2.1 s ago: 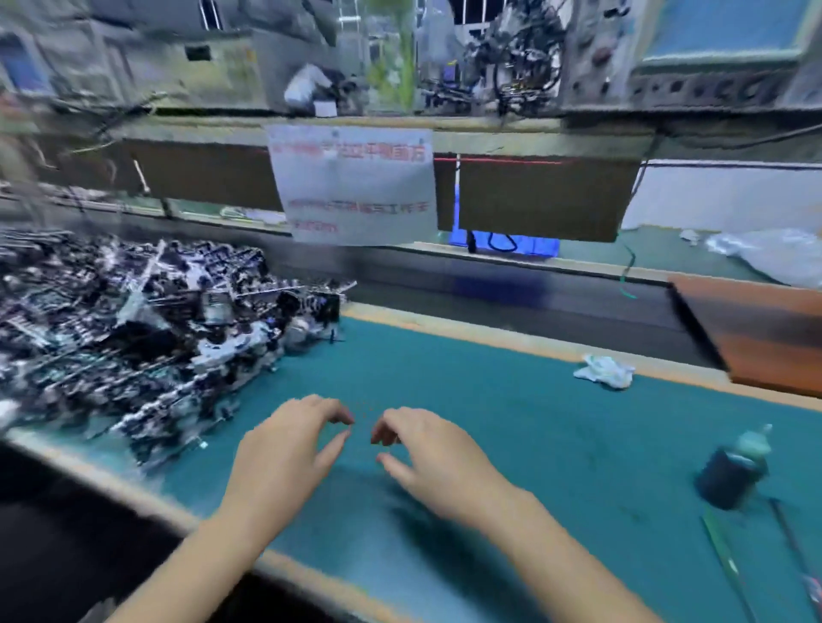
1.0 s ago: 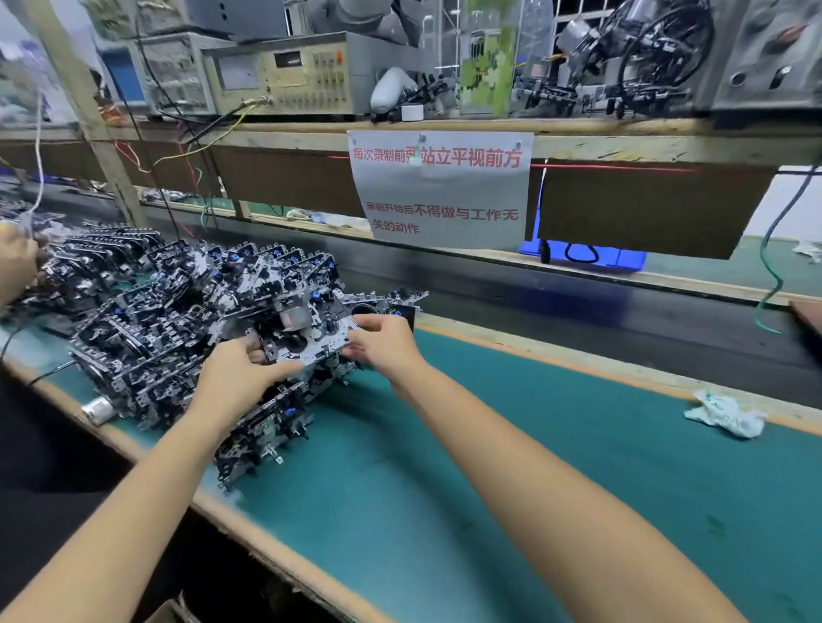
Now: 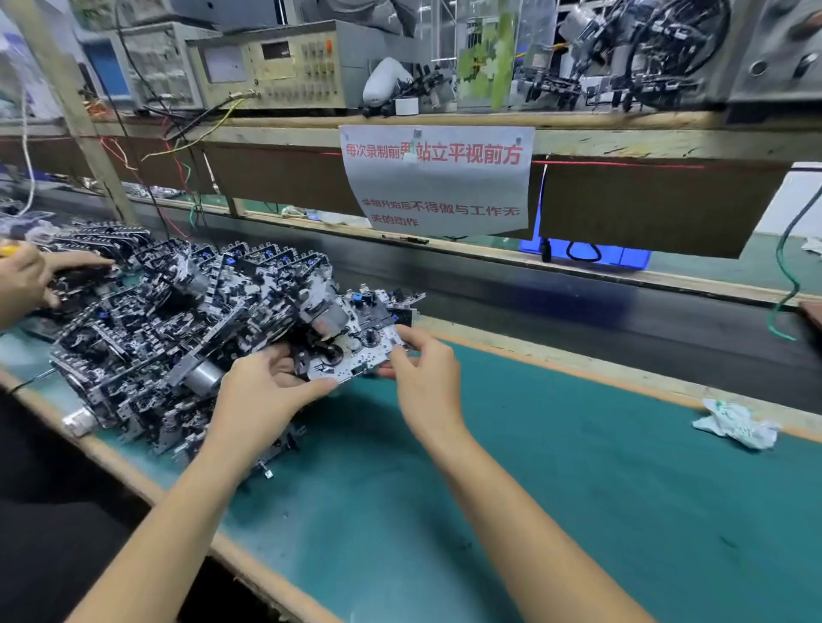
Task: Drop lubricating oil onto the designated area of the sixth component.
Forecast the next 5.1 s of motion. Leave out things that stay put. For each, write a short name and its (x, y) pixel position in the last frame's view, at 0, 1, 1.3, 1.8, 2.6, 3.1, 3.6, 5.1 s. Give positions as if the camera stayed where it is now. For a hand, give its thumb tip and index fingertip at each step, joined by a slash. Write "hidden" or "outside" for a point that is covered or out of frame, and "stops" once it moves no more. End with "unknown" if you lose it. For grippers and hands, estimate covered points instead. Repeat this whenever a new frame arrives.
metal cassette mechanism with motor: (353, 353) (532, 439) (534, 432) (512, 439) (535, 426) (763, 611) outside outside
metal cassette mechanism with motor: (317, 316) (491, 393) (486, 393) (452, 348) (406, 402) stops
left hand: (338, 377)/(288, 337) (517, 475)/(486, 424) (515, 438)/(485, 432) (458, 368)/(438, 375) (531, 452)/(483, 454) (715, 552)/(703, 595) outside/(727, 507) outside/(762, 526)
right hand: (395, 350)/(384, 330) (580, 442)/(578, 426) (578, 428)/(580, 393) (496, 346)/(497, 389) (586, 423)/(568, 457) outside (814, 572)/outside outside/(743, 538)

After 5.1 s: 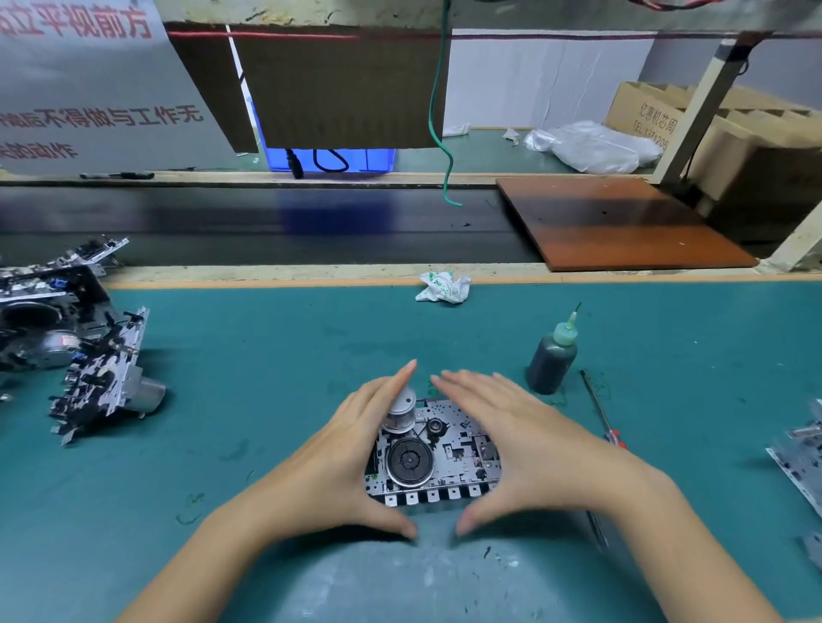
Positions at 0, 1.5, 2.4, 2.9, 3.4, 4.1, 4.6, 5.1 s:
metal cassette mechanism with motor: (433, 455) (412, 414) (413, 412) (414, 412) (415, 416) (417, 422) (414, 393) (420, 457)
green-handled screwdriver: (593, 523) (509, 358) (516, 428) (520, 466) (515, 470) (546, 477) (530, 437) (527, 432)
left hand: (428, 537)/(419, 362) (377, 349)/(453, 389) (385, 351)/(442, 382) (395, 351)/(456, 387) (387, 352)/(451, 388) (393, 355)/(449, 388) (348, 331)/(443, 378) (399, 355)/(454, 436)
right hand: (451, 535)/(423, 377) (513, 369)/(518, 353) (463, 394)/(456, 433) (449, 419)/(471, 472) (451, 423)/(489, 483) (448, 427)/(510, 478) (485, 378)/(487, 416) (479, 460)/(469, 415)

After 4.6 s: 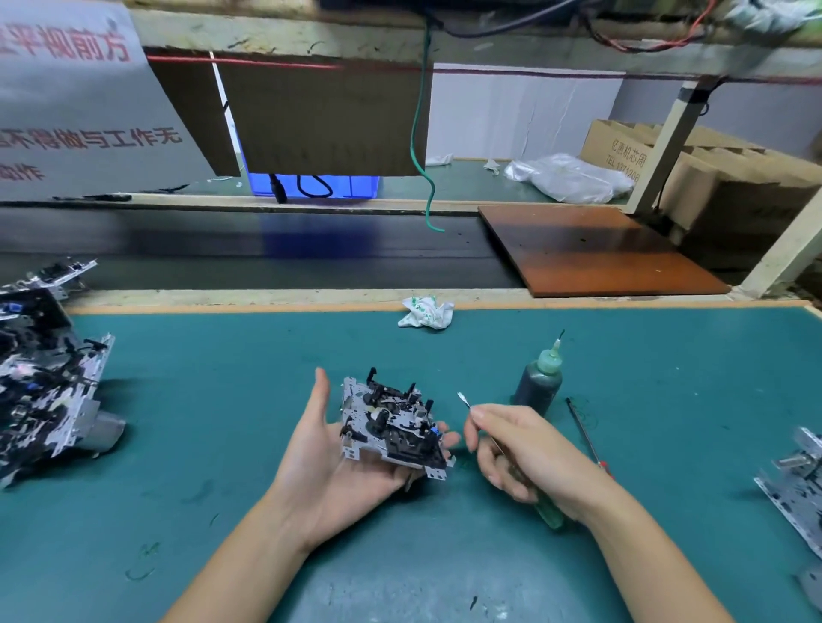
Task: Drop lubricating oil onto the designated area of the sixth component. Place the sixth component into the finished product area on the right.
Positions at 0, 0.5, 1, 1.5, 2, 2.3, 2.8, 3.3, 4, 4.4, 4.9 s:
metal cassette mechanism with motor: (394, 425) (400, 495) (427, 482) (437, 474) (441, 483) (442, 485) (442, 485) (442, 490) (443, 487) (445, 495) (427, 467)
green-handled screwdriver: (516, 473) (520, 480) (525, 489) stops
left hand: (325, 359)/(426, 408) (379, 385)/(437, 471) (418, 543)/(353, 507) (438, 540)/(348, 537) (439, 582)/(357, 554) (439, 572)/(360, 554) (430, 574)/(352, 552) (425, 583)/(351, 552) (435, 549)/(353, 558) (446, 601)/(363, 558) (425, 528)/(347, 540)
right hand: (469, 408)/(472, 449) (464, 497)/(453, 448) (469, 528)/(512, 516) (472, 530)/(517, 518) (465, 538)/(527, 522) (472, 532)/(529, 524) (474, 531)/(528, 533) (476, 534)/(533, 537) (472, 558)/(530, 543) (469, 544)/(539, 542) (541, 415)/(572, 402)

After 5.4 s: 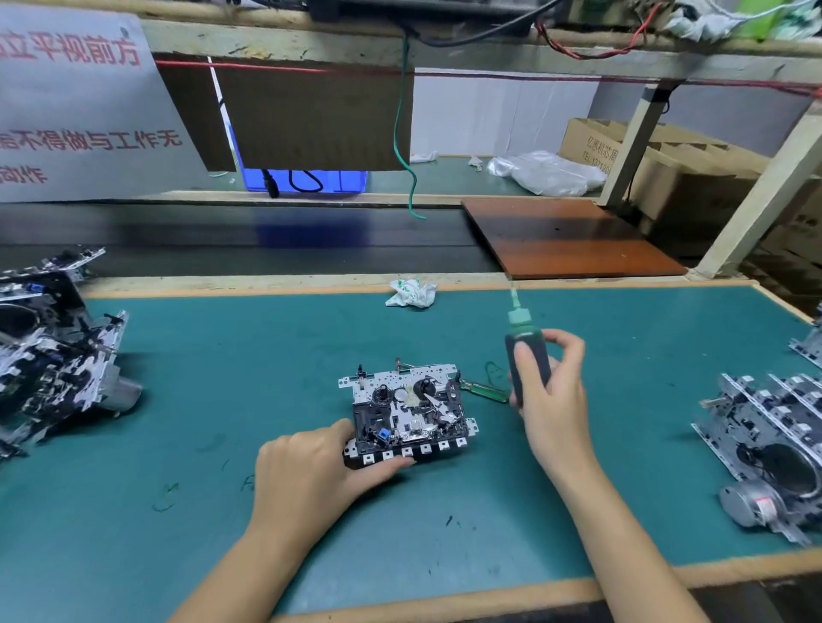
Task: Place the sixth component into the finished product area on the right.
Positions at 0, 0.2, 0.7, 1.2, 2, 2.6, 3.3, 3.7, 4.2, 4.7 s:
metal cassette mechanism with motor: (407, 414) (407, 414) (405, 415) (404, 414) (407, 415) (405, 413) (404, 412) (435, 438) (425, 428) (422, 432)
dark oil bottle with green nozzle: (527, 358) (540, 376) (522, 416) (512, 415) (527, 398) (517, 360) stops
left hand: (405, 455)/(337, 474) (406, 456)/(337, 476) (404, 458)/(338, 476) (404, 459)/(340, 474) (405, 458)/(340, 475) (402, 454)/(343, 471) (402, 458)/(344, 469) (373, 439)/(381, 477) (407, 469)/(400, 451) (398, 469)/(369, 411)
right hand: (518, 344)/(530, 334) (512, 382)/(531, 367) (515, 403)/(508, 414) (499, 405)/(493, 399) (513, 401)/(535, 384) (523, 344)/(557, 325) (438, 449)/(458, 425) (482, 419)/(509, 443) (477, 405)/(481, 467) (478, 421)/(500, 429)

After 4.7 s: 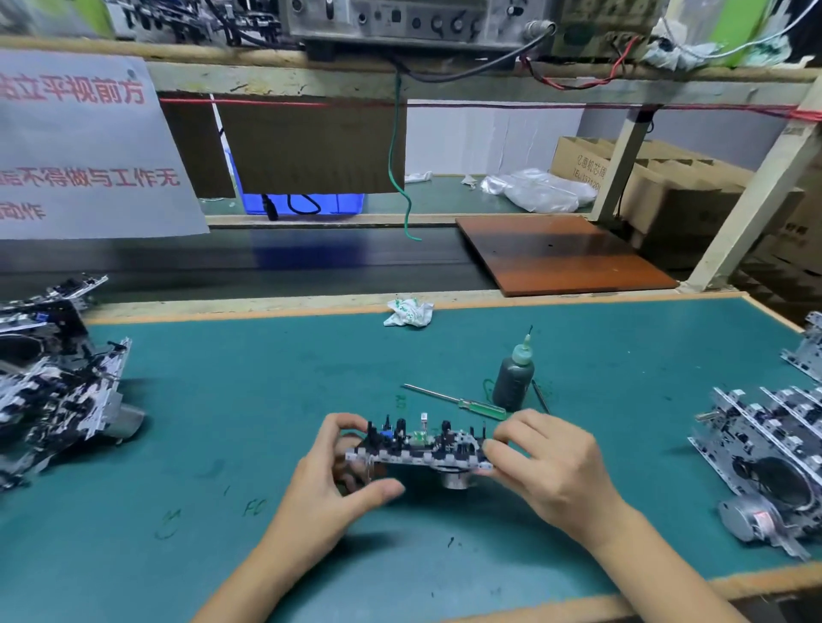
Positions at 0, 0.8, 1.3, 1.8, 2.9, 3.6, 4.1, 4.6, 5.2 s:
metal cassette mechanism with motor: (421, 453) (422, 485) (393, 502) (397, 436) (392, 487) (391, 479) (430, 438) (436, 438) (440, 438)
left hand: (398, 491)/(369, 433) (426, 556)/(382, 452) (385, 392)/(433, 445) (340, 377)/(429, 405) (403, 395)/(447, 453) (385, 382)/(389, 459) (417, 420)/(421, 407) (440, 413)/(449, 409) (437, 411)/(448, 409)
right hand: (476, 442)/(498, 448) (379, 523)/(399, 393) (426, 556)/(337, 428) (479, 433)/(440, 402) (454, 506)/(437, 425) (423, 505)/(470, 494) (456, 432)/(478, 416) (448, 447)/(449, 410) (461, 461)/(471, 447)

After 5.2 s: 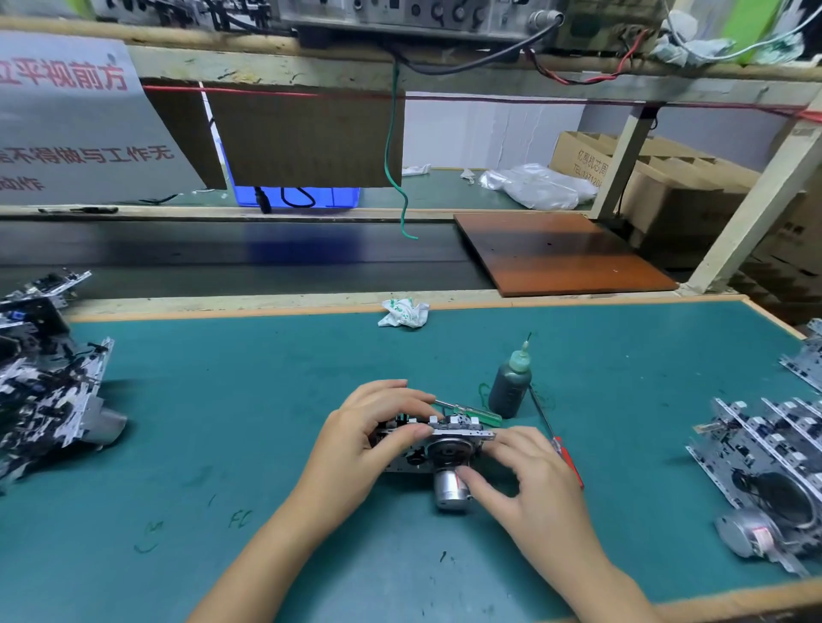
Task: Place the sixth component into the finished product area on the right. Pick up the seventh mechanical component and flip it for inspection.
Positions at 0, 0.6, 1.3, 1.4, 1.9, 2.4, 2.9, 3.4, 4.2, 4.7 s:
metal cassette mechanism with motor: (434, 448) (434, 449) (435, 445) (435, 445) (453, 432) (777, 317) (818, 352) outside hidden hidden
metal cassette mechanism with motor: (59, 406) (59, 406) (59, 406) (59, 406) (59, 406) (59, 406) (59, 406) (59, 406) (59, 406) (40, 409)
left hand: (431, 422)/(443, 420) (429, 425)/(442, 421) (430, 424)/(440, 403) (429, 424)/(441, 403) (453, 413)/(440, 412) (811, 267)/(789, 261) (819, 319)/(810, 319) outside (305, 445)/(311, 443) (90, 426)/(20, 452)
right hand: (455, 471)/(466, 456) (439, 453)/(442, 420) (449, 474)/(462, 459) (455, 454)/(469, 441) (472, 425)/(508, 430) (813, 290)/outside outside outside (304, 428)/(311, 430) (62, 384)/(87, 409)

